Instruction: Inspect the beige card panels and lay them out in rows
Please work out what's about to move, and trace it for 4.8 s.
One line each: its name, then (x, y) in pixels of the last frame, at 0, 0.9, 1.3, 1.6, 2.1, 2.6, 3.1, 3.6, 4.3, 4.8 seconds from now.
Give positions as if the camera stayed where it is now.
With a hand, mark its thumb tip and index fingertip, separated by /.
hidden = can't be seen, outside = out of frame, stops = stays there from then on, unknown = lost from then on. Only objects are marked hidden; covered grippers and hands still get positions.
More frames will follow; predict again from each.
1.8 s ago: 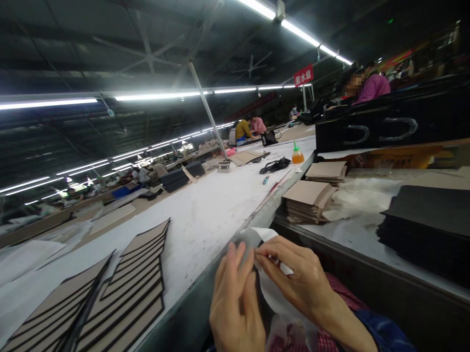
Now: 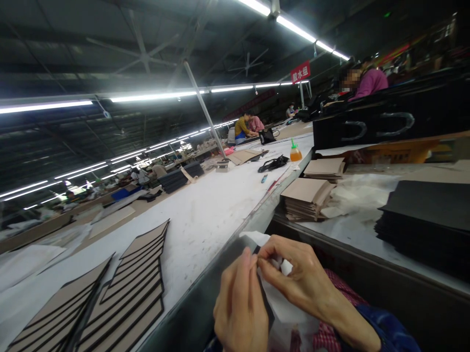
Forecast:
white translucent fabric sheet: (279, 298) (279, 301) (279, 301) (279, 300) (276, 288) (263, 292) (269, 302) (277, 301) (269, 290) (274, 286)
left hand: (252, 267)/(248, 250) (250, 263)/(238, 243) (249, 254)/(233, 234) (251, 257)/(253, 246) (258, 259)/(256, 253) (246, 257)/(251, 254) (252, 261)/(264, 266) (247, 252)/(247, 253) (254, 256)/(253, 264) (251, 257)/(247, 258)
right hand: (263, 258)/(263, 269) (265, 258)/(266, 266) (264, 261)/(272, 270) (262, 250)/(263, 258) (259, 250)/(254, 251) (259, 245)/(258, 253) (266, 253)/(266, 259) (261, 253)/(260, 260) (257, 253)/(250, 256) (257, 251)/(253, 255)

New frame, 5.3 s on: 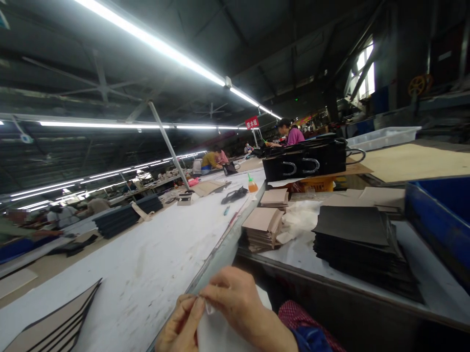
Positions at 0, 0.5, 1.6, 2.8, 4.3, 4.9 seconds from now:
white translucent fabric sheet: (224, 332) (225, 351) outside outside outside outside
left hand: (202, 304)/(198, 302) (204, 296)/(207, 313) (199, 312)/(208, 316) (183, 325)/(189, 318) (202, 317)/(211, 308) (194, 314)/(196, 315)
right hand: (205, 295)/(200, 298) (211, 300)/(198, 306) (212, 298)/(207, 319) (206, 316)/(197, 328) (214, 308)/(208, 326) (206, 311)/(196, 326)

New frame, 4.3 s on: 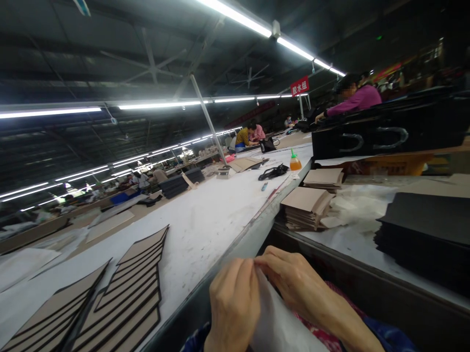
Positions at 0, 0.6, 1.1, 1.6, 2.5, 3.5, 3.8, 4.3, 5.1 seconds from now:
white translucent fabric sheet: (279, 323) (281, 321) (279, 318) (273, 323) (279, 317) (285, 321) (286, 322) (296, 322) (273, 316)
left hand: (250, 269)/(258, 265) (244, 264)/(246, 266) (245, 268)/(251, 265) (251, 266)/(258, 277) (248, 269)/(255, 264) (251, 264)/(258, 276) (253, 261)/(258, 279) (244, 262)/(247, 271) (246, 262)/(253, 261)
right hand: (261, 265)/(255, 277) (257, 265)/(247, 274) (261, 260)/(252, 272) (263, 266)/(259, 283) (263, 258)/(260, 238) (267, 262)/(254, 239) (269, 261)/(254, 239) (270, 254)/(255, 236) (273, 254)/(259, 232)

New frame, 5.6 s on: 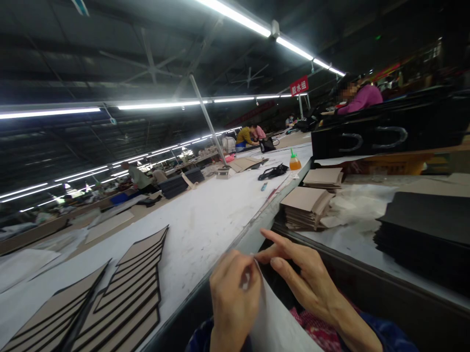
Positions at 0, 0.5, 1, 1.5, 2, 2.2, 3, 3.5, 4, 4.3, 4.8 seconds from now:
white translucent fabric sheet: (275, 323) (288, 319) (273, 319) (279, 319) (284, 321) (284, 319) (274, 320) (266, 313) (272, 320) (274, 320) (267, 312)
left hand: (251, 262)/(257, 276) (244, 261)/(245, 265) (244, 265)/(241, 265) (245, 265)/(246, 262) (243, 261)/(243, 264) (241, 261)/(238, 264) (234, 257)/(232, 261) (235, 271)/(234, 268) (239, 265)/(241, 263) (239, 265)/(239, 266) (231, 264)/(231, 257)
right hand: (272, 260)/(260, 231) (275, 247)/(255, 232) (277, 233)/(252, 239) (281, 235)/(252, 237) (276, 253)/(252, 238) (274, 255)/(250, 238) (272, 234)/(249, 242) (304, 231)/(266, 221) (299, 280)/(270, 230) (297, 269)/(266, 229) (296, 244)/(254, 227)

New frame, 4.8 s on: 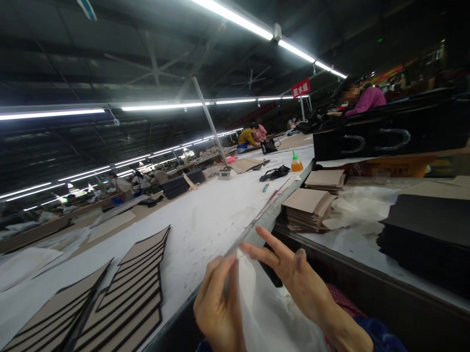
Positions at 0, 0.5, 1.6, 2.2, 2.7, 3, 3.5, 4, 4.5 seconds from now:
white translucent fabric sheet: (270, 313) (274, 317) (292, 327) (292, 329) (290, 330) stops
left hand: (234, 264)/(234, 258) (244, 258)/(249, 252) (261, 278)/(271, 273) (270, 283)/(284, 284) (263, 280)/(271, 286) (260, 276)/(270, 287) (261, 273)/(264, 282) (266, 277)/(270, 282) (267, 277)/(268, 290)
right hand: (300, 245)/(257, 228) (288, 283)/(262, 228) (301, 274)/(249, 236) (285, 290)/(245, 245) (273, 284)/(246, 244) (270, 278)/(247, 244) (272, 282)/(244, 245) (277, 283)/(247, 244) (276, 293)/(244, 247)

